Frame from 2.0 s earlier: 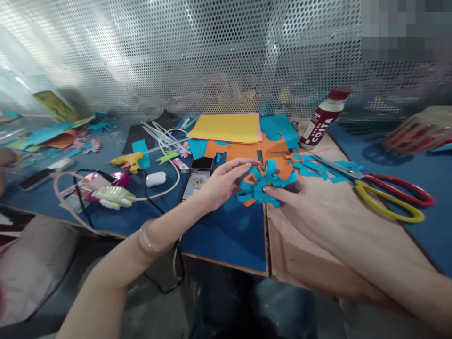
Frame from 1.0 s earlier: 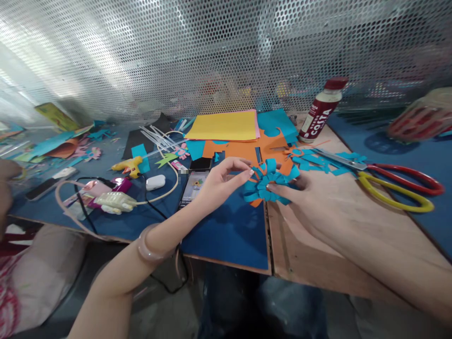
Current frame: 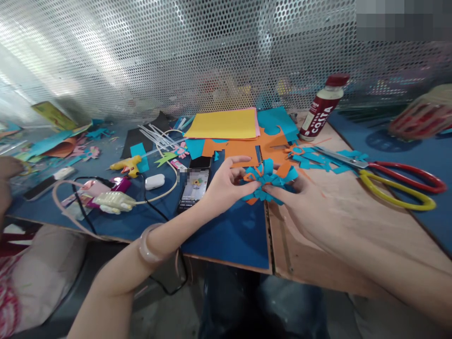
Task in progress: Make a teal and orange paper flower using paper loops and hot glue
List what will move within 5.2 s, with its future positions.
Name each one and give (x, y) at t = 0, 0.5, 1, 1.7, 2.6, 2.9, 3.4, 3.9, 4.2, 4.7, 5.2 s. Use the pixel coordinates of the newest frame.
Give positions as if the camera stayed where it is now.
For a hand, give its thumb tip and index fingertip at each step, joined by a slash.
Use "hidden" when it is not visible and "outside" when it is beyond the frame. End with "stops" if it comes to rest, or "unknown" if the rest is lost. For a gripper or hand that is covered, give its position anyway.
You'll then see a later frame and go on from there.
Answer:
teal and orange paper flower: (268, 182) (275, 177) (270, 180) (273, 185) (265, 187) (263, 187) (262, 187) (263, 186) (265, 186) (264, 185) (259, 186)
left hand: (263, 184)/(250, 160) (269, 193)/(255, 150) (266, 186)/(260, 181) (263, 183)/(256, 178) (263, 184)/(258, 178) (261, 184)/(257, 180) (261, 183)/(255, 182) (262, 186)/(258, 178) (263, 188)/(257, 181) (260, 179)/(256, 180) (259, 183)/(251, 184)
right hand: (264, 180)/(265, 172) (272, 180)/(277, 164) (267, 182)/(273, 164) (270, 184)/(273, 175) (268, 187)/(267, 182) (266, 188)/(264, 183) (267, 186)/(266, 185) (269, 186)/(270, 186) (271, 185)/(272, 188) (272, 184)/(275, 188) (273, 177)/(265, 180)

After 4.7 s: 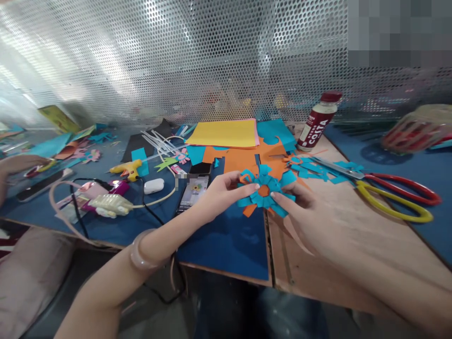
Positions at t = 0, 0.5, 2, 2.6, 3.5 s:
teal and orange paper flower: (264, 191) (259, 192) (275, 194) (271, 199) (269, 200)
small orange paper loop: hidden hidden hidden (215, 189) (241, 195)
left hand: (261, 185)/(256, 186) (260, 188)/(251, 190) (211, 209)/(213, 212) (215, 185)/(215, 178) (237, 197)/(235, 191)
right hand: (272, 190)/(275, 194) (273, 184)/(265, 186) (279, 181)/(281, 184) (275, 187)/(279, 185) (274, 191)/(279, 190)

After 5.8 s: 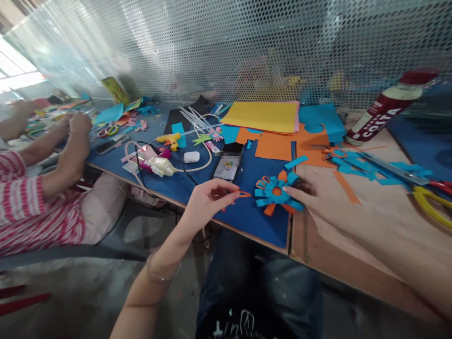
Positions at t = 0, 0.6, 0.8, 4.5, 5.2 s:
small orange paper loop: (244, 194) (162, 182) (157, 178) (189, 204) (260, 197)
yellow hot glue gun: (169, 140) (159, 137) (156, 136) (176, 142) (176, 142)
left hand: (238, 195)/(236, 191) (156, 184)/(156, 180) (151, 181)/(152, 176) (182, 207)/(183, 199) (262, 201)/(258, 194)

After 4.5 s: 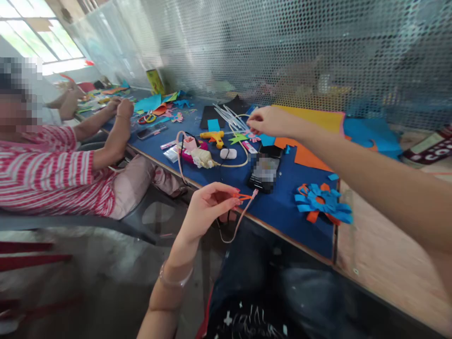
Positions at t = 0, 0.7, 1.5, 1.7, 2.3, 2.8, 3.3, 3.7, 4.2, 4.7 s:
teal and orange paper flower: (321, 202) (325, 202) (321, 202) (322, 202) (325, 205) (324, 215) (350, 217) (382, 220) (376, 219) (355, 216)
small orange paper loop: (245, 198) (309, 204) (307, 201) (309, 200) (313, 199) (309, 202) (326, 207) (353, 218) (338, 211) (334, 208)
left hand: (239, 199)/(237, 192) (312, 208)/(305, 201) (310, 203)/(303, 200) (311, 201)/(306, 198) (314, 202)/(305, 198) (309, 203)/(302, 200) (319, 205)/(316, 201) (344, 222)/(354, 216) (339, 215)/(343, 208) (330, 208)/(323, 203)
right hand: (247, 126)/(247, 130) (322, 215)/(308, 194) (321, 210)/(318, 205) (326, 211)/(319, 206) (339, 206)/(328, 198) (320, 213)/(319, 192) unknown

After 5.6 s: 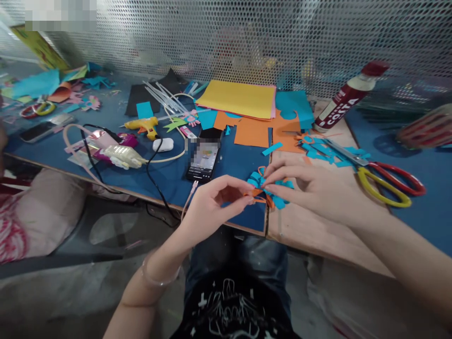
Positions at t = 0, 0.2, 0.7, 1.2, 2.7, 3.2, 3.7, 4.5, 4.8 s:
small orange paper loop: (256, 193) (254, 193) (251, 196) (251, 195) (252, 192) (252, 193) (249, 188) stops
left hand: (253, 200)/(250, 191) (255, 204)/(254, 187) (252, 206)/(253, 180) (251, 204)/(252, 181) (250, 195)/(248, 196) (250, 194)/(248, 195) (248, 190)/(246, 192) (253, 190)/(247, 192) (254, 190)/(246, 192)
right hand: (268, 187)/(266, 192) (260, 188)/(262, 195) (255, 204)/(258, 207) (253, 203)/(259, 206) (253, 192)/(258, 195) (254, 191)/(257, 196) (255, 191)/(253, 191) (252, 194)/(253, 197) (260, 185)/(254, 195)

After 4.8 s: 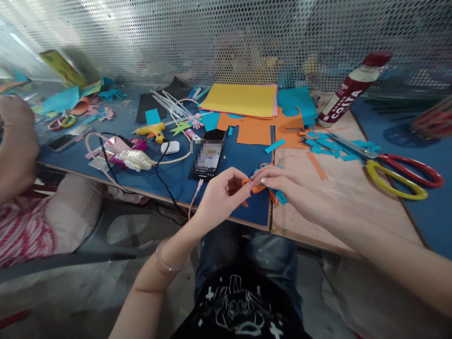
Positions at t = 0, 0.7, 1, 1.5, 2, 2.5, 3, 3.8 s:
small orange paper loop: (248, 183) (250, 184) (249, 184) (236, 196) stops
left hand: (255, 185)/(248, 187) (257, 187)/(250, 189) (254, 186)/(248, 187) (242, 200)/(241, 190) (226, 204)/(235, 200) (226, 212)/(237, 204) (225, 213)/(237, 207) (227, 212)/(235, 207)
right hand: (260, 180)/(256, 189) (261, 189)/(265, 192) (262, 187)/(259, 189) (261, 208)/(253, 200) (251, 207)/(244, 204) (250, 209)/(242, 206) stops

